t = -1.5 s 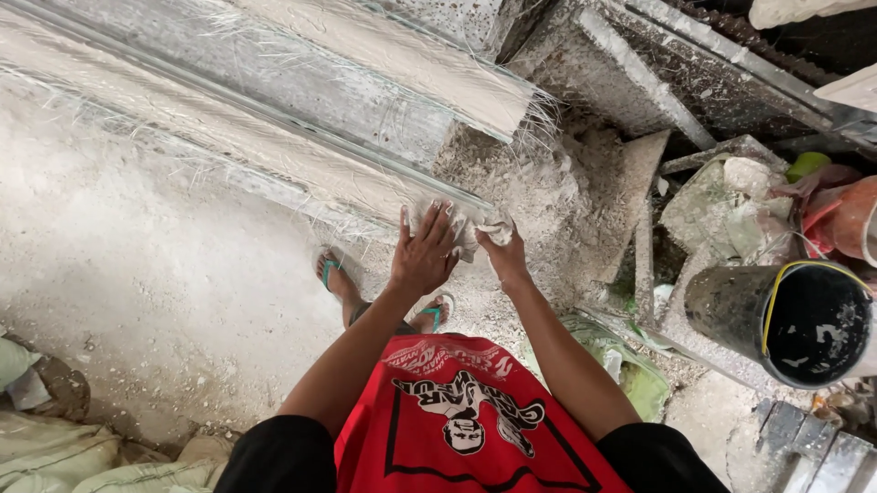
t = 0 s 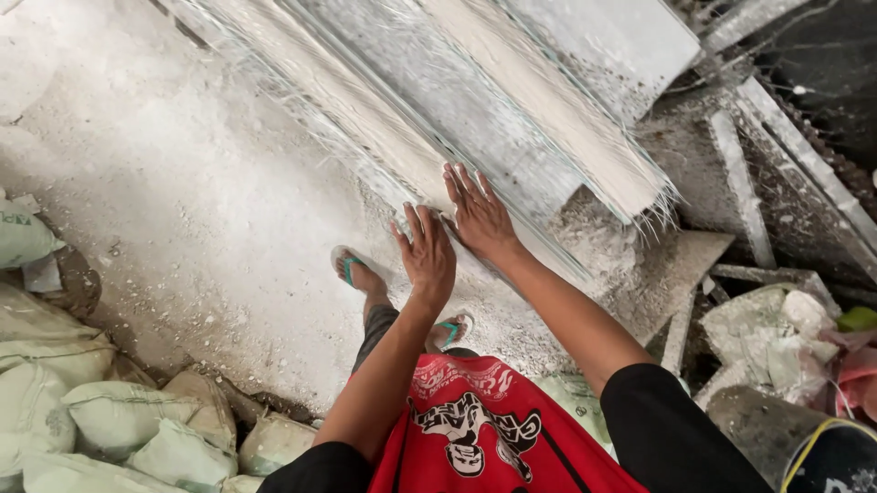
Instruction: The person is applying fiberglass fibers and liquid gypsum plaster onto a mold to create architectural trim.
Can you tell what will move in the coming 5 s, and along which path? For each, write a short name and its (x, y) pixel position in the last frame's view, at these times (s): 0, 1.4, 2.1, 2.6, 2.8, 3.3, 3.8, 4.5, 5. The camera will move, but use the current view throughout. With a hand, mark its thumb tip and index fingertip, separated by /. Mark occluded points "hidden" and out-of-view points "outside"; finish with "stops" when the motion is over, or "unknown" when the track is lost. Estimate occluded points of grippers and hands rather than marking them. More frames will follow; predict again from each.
left hand: (440, 239)/(428, 211) outside outside outside outside outside outside outside outside
right hand: (459, 208)/(447, 173) outside outside outside outside outside outside outside outside

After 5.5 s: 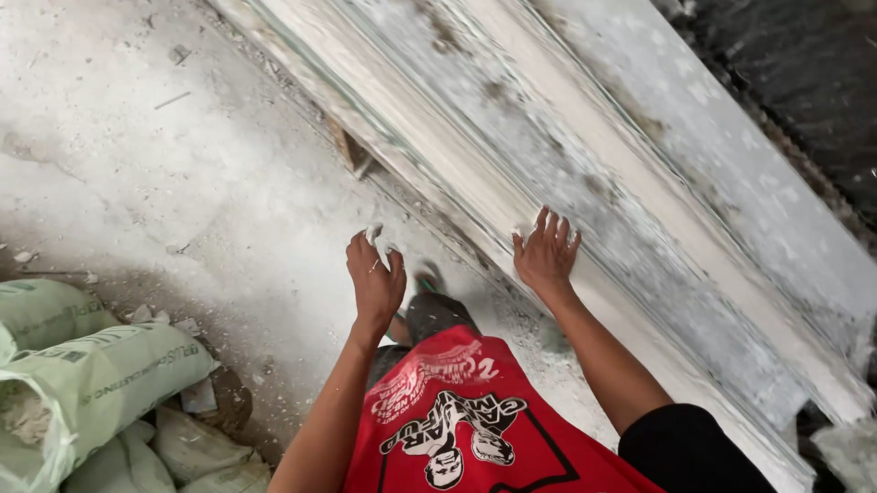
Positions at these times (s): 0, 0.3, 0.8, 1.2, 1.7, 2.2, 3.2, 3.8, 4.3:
clump of plaster-soaked fibers: (375, 237) (487, 301) (671, 418) (694, 442) (654, 447) (507, 362) (80, 42) outside outside
left hand: (393, 250)/(375, 224) (501, 315)/(492, 294) (675, 431)/(676, 411) (698, 454)/(699, 436) (663, 457)/(659, 439) (521, 370)/(508, 354) (115, 54)/(79, 36) outside outside
right hand: (516, 234)/(550, 206) (602, 312)/(633, 291) (725, 439)/(756, 418) (768, 475)/(789, 450) (709, 439)/(717, 405) (580, 309)/(588, 272) outside outside outside

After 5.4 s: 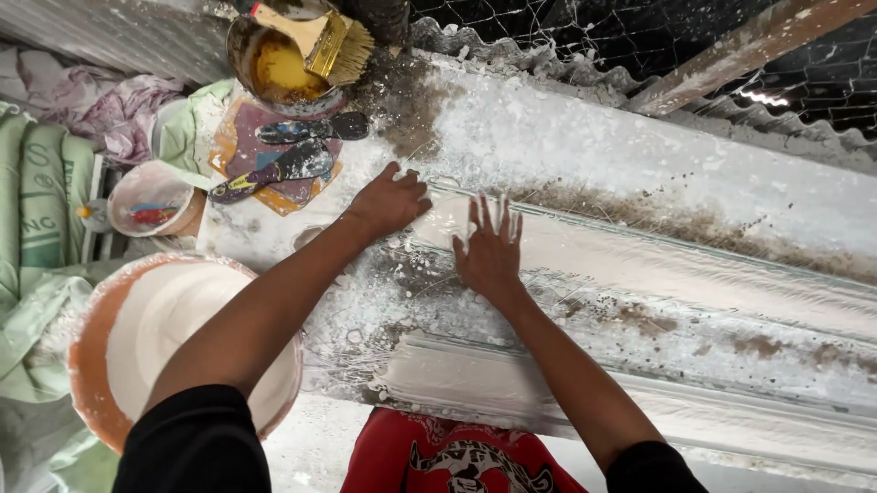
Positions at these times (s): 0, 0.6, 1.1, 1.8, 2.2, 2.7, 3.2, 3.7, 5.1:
left hand: (408, 209)/(417, 202) (420, 194)/(458, 195) (591, 235)/(631, 237) (809, 278)/(836, 279) outside outside outside outside outside
right hand: (450, 237)/(471, 224) (538, 254)/(572, 226) (643, 293)/(678, 268) (868, 372)/outside outside outside outside outside outside

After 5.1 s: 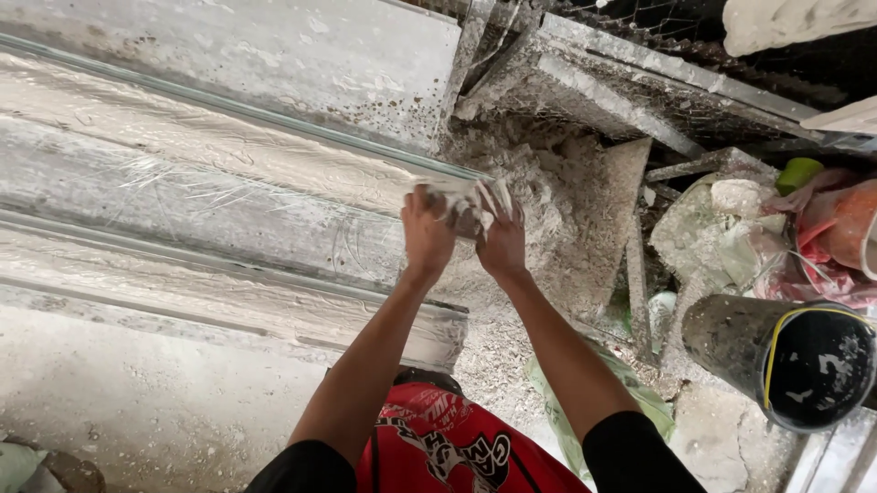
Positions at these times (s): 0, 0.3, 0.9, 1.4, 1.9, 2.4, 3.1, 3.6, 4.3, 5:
left hand: (458, 212)/(446, 200) (456, 233)/(443, 206) (465, 266)/(469, 245) (434, 249)/(425, 243) (311, 212)/(303, 209) (126, 155)/(116, 149) outside outside outside outside
right hand: (480, 226)/(481, 193) (484, 225)/(485, 195) (482, 211)/(502, 199) (459, 232)/(453, 193) (314, 173)/(269, 136) (108, 111)/(53, 69) outside outside outside outside

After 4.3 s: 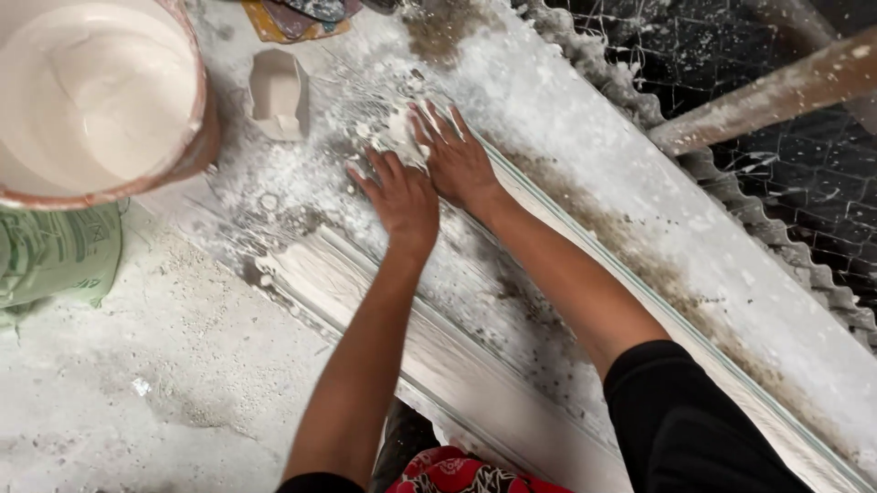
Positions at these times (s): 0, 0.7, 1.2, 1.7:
clump of plaster-soaked fibers: hidden (406, 113) (587, 404) outside
left hand: (421, 184)/(402, 180) (427, 127)/(408, 119) (606, 422)/(593, 404) outside
right hand: (426, 163)/(417, 114) (417, 171)/(445, 122) (616, 330)/(655, 299) (780, 471)/(820, 445)

